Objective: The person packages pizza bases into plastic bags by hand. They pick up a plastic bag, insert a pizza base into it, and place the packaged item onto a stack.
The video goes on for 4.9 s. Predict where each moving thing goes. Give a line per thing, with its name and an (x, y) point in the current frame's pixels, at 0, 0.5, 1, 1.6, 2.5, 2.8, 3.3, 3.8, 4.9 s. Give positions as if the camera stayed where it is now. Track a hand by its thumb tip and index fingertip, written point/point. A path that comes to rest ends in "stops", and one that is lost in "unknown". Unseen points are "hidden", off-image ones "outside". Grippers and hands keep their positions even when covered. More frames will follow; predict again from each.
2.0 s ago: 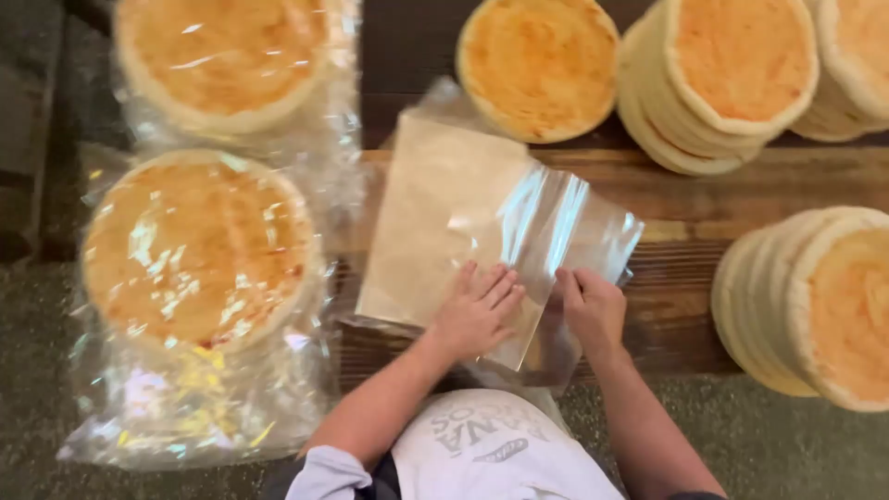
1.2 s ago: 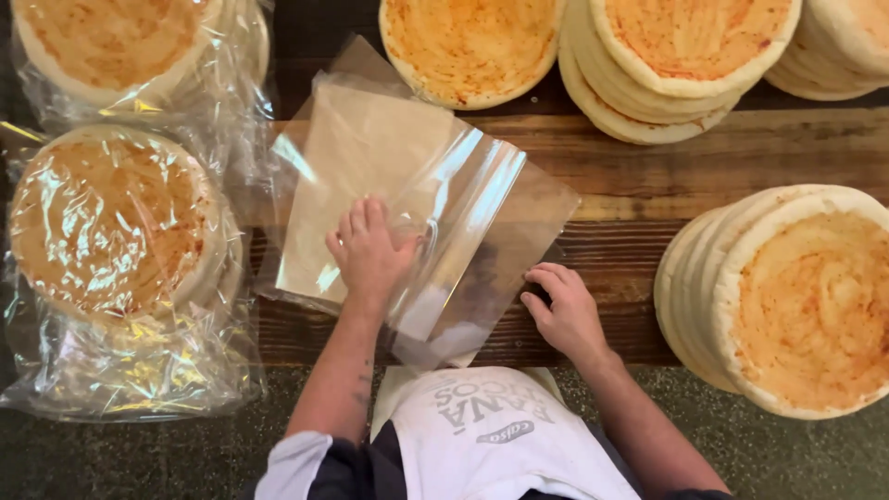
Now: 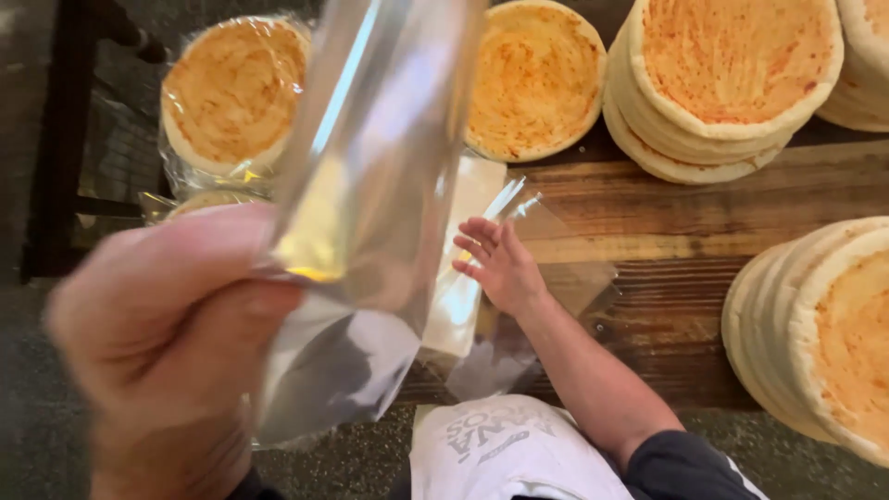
clear plastic bag: (372, 194) (276, 168) (448, 239) (460, 238) (464, 256) (466, 250) (475, 249) stops
left hand: (290, 292)/(297, 235) (53, 118)/(136, 115) (491, 312)/(488, 287) (527, 326)/(513, 318) (512, 304)/(506, 305) (519, 312)/(514, 306) (520, 327)/(514, 287) (516, 310)/(512, 305) (530, 303)/(520, 305)
right hand: (509, 224)/(473, 225) (440, 186)/(444, 173) (624, 295)/(606, 290) (562, 330)/(574, 303) (548, 307)/(575, 317) (527, 302)/(524, 310) (514, 302)/(510, 307) (536, 299)/(536, 288) (522, 302)/(515, 328)

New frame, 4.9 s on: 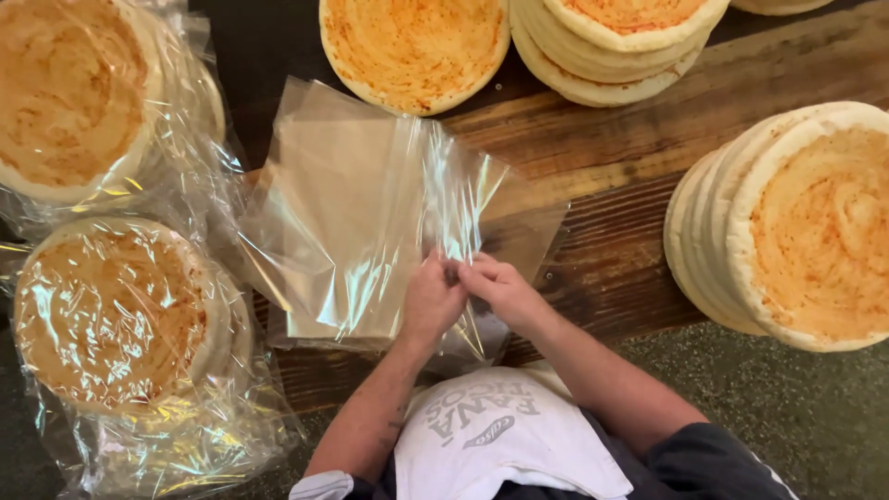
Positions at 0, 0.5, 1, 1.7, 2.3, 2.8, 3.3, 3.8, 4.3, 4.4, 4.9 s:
clear plastic bag: (396, 222) (365, 186) (414, 207) (423, 210) (425, 208) (448, 215) (451, 219) (474, 224) (442, 191) (445, 196) (403, 208)
left hand: (470, 270)/(461, 273) (231, 215)/(239, 208) (499, 296)/(484, 273) (500, 281)/(502, 269) (500, 283)/(509, 266) (502, 280)/(474, 236) (517, 286)/(517, 261) (457, 285)/(458, 234) (491, 290)/(465, 253) (487, 295)/(488, 280) (437, 230)/(442, 206)
right hand: (462, 270)/(461, 299) (517, 241)/(515, 224) (514, 258)/(524, 267) (517, 275)/(513, 262) (548, 268)/(569, 256) (530, 280)/(542, 285) (536, 282)/(543, 251) (549, 272)/(534, 277) (491, 270)/(498, 281) (483, 268)/(491, 286) (419, 310)/(450, 235)

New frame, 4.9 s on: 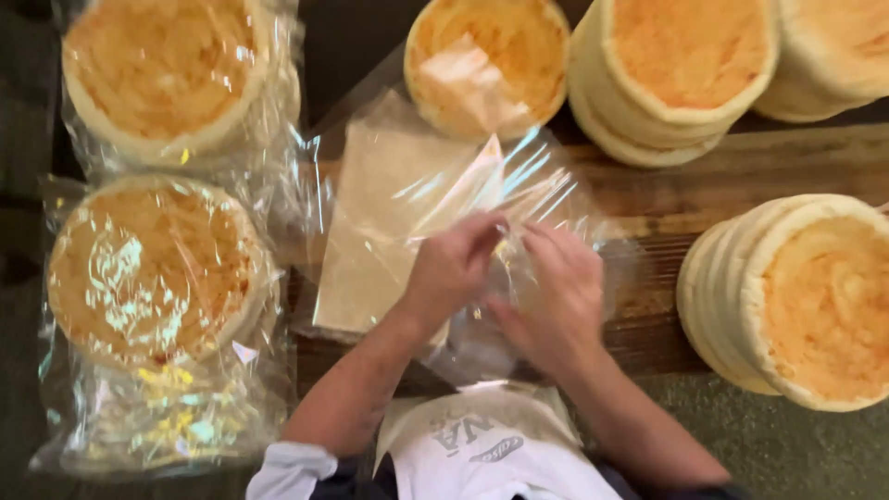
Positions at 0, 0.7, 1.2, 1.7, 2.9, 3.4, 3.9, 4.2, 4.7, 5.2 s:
pizza base with tomato sauce: (488, 61) (488, 61) (485, 65) (521, 12) (486, 308) (486, 268) (38, 256) (159, 277) (147, 275) (147, 275)
clear plastic bag: (479, 208) (464, 220) (429, 215) (467, 246) (471, 248) (470, 248) (113, 287) (192, 314) (156, 318) (156, 318)
clear plastic bag: hidden hidden hidden hidden hidden hidden (460, 234) (460, 234) (460, 234) (490, 210)
left hand: (498, 237)/(507, 217) (327, 273)/(331, 254) (420, 289)/(417, 280) (435, 276)/(438, 278) (402, 346)/(395, 350) (159, 276)/(162, 316) outside (48, 378)/(13, 347) (415, 347)/(407, 303) (533, 314)/(528, 293)
right hand: (482, 298)/(524, 235) (489, 278)/(505, 271) (519, 38)/(538, 3) (596, 29)/outside (569, 289)/(577, 290) (641, 106)/(656, 102) (310, 397)/(299, 372) (270, 261)/(292, 228) (484, 290)/(491, 278) (588, 271)/(598, 248)

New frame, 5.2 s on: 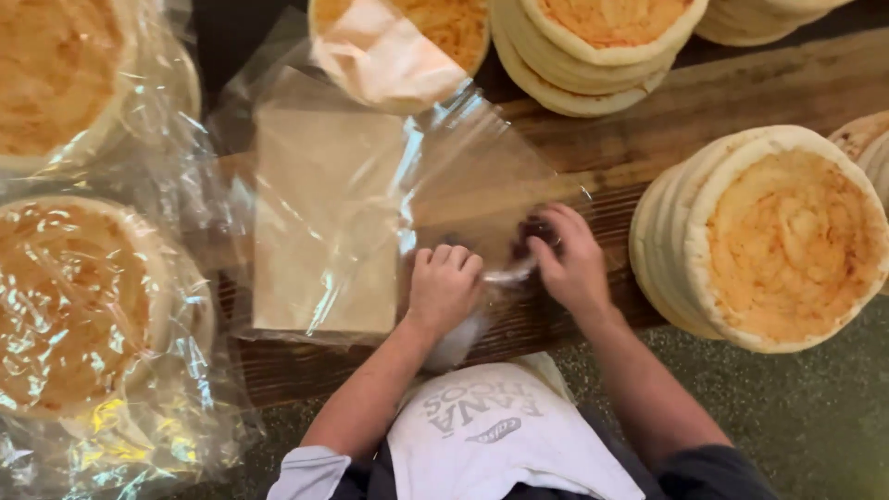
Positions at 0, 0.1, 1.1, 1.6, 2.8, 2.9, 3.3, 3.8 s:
pizza base with tomato sauce: (399, 31) (399, 31) (399, 31) (399, 31) (399, 31) (403, 17) outside (512, 287)
clear plastic bag: (417, 187) (413, 189) (432, 190) (411, 189) (369, 169) (372, 172) (385, 189) (374, 182)
left hand: (481, 289)/(472, 269) (477, 272)/(469, 269) (485, 268)/(476, 263) (443, 230)/(440, 232) (374, 280)/(382, 249) (377, 281)/(384, 251) (403, 265)/(408, 255) (418, 216)/(422, 214)
right hand: (527, 240)/(535, 215) (560, 268)/(561, 258) (514, 258)/(515, 263) (523, 253)/(526, 283) (435, 4)/outside outside outside (579, 314)/(581, 292)

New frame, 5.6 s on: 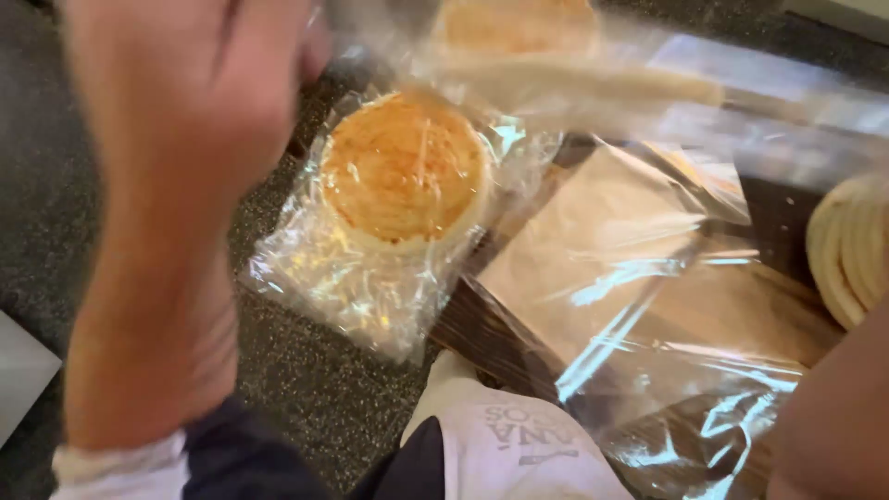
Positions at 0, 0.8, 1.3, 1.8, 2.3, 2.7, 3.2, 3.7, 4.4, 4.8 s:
pizza base with tomato sauce: (583, 86) (395, 172) stops
clear plastic bag: (597, 90) (376, 209) stops
clear plastic bag: hidden (651, 325) (697, 318) (729, 323) (695, 320) (698, 312) (711, 300) (662, 288) (688, 295) (702, 305)
left hand: outside/(303, 73) (330, 199)/(301, 148) (655, 367)/(666, 344) (692, 400)/(687, 392) (696, 437)/(696, 415) (705, 376)/(705, 376) (710, 364)/(738, 363) (644, 358)/(646, 355) (684, 344)/(670, 350) (691, 326)/(695, 326)
right hand: outside (523, 294)/(533, 254) (672, 361)/(716, 349) (732, 490)/(719, 469) (699, 452)/(701, 459) (726, 435)/(692, 458) (779, 391)/(792, 400) (710, 424)/(728, 429) outside outside

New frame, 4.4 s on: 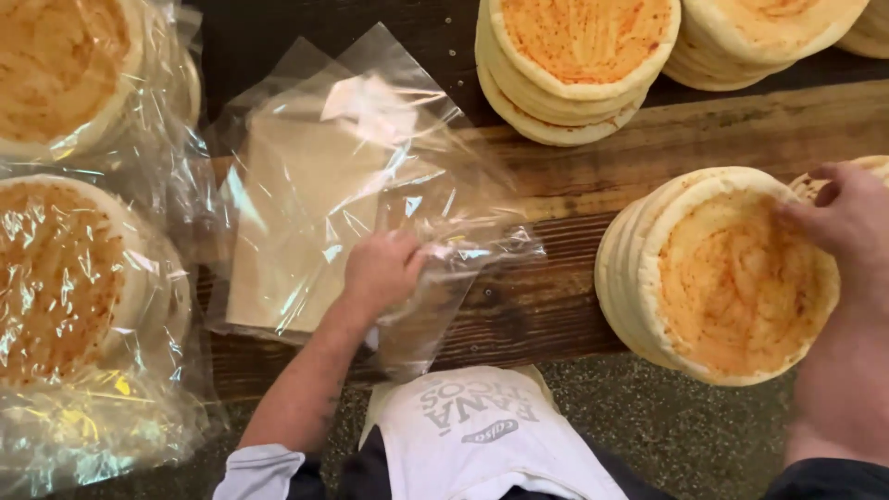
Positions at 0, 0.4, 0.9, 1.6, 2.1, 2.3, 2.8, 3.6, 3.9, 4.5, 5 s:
pizza base with tomato sauce: (743, 282) (739, 292) (500, 310) (474, 295) (453, 268) (387, 211) (274, 49) (327, 78) (330, 75) (292, 62) (292, 62)
clear plastic bag: (403, 201) (430, 198) (435, 183) (459, 225) (466, 297) (376, 153) (293, 95) (334, 120) (336, 110) (284, 107) (284, 107)
stack of clear plastic bags: (308, 225) (308, 225) (308, 225) (308, 225) (308, 225) (308, 225) (308, 225) (454, 250) (448, 256) (438, 246) (451, 244)
left hand: (425, 248)/(426, 257) (427, 225)/(437, 219) (439, 218)/(453, 217) (378, 292)/(373, 290) (203, 321)/(227, 349) outside/(120, 49) (249, 206)/(210, 185) (397, 249)/(393, 255) (389, 250)/(387, 257) (352, 251)/(317, 219) (449, 288)/(446, 284)
right hand: (776, 208)/(813, 175) (753, 226)/(780, 200) (566, 294)/(577, 280) (559, 292)/(570, 298) (773, 289)/(728, 275) outside (407, 178)/(405, 181) (452, 229)/(452, 220) (377, 168)/(366, 121) (494, 208)/(499, 172) (550, 309)/(553, 318)

